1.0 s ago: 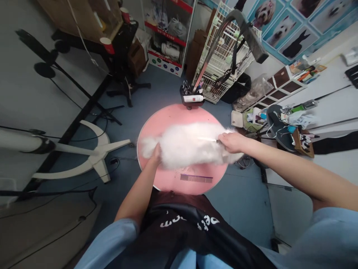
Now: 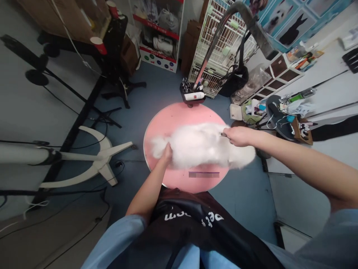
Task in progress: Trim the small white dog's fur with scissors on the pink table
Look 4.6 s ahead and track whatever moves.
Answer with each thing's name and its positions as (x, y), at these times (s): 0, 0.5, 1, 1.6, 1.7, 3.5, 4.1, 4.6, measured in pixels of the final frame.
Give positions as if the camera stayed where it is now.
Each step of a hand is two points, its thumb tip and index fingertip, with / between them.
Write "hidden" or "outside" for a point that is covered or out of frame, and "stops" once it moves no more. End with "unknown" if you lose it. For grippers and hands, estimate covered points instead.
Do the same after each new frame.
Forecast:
metal grooming scissors: (222, 134) (211, 139) (218, 137) (214, 165) (205, 159) hidden (154, 164) (167, 166)
right hand: (229, 146)/(223, 140) (225, 152)/(219, 142) (223, 149)/(218, 142) (211, 170)/(212, 164) (207, 173)/(208, 166) unknown

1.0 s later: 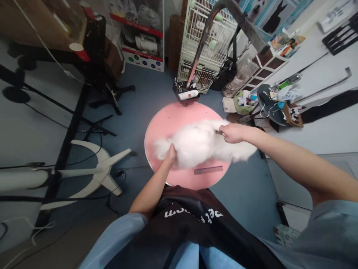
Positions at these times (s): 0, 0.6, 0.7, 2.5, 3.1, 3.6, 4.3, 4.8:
metal grooming scissors: (218, 132) (218, 159) (209, 155) hidden (159, 167) (172, 167) (172, 172) (181, 168)
right hand: (224, 143)/(219, 137) (216, 164)/(215, 158) (212, 167)/(212, 161) unknown

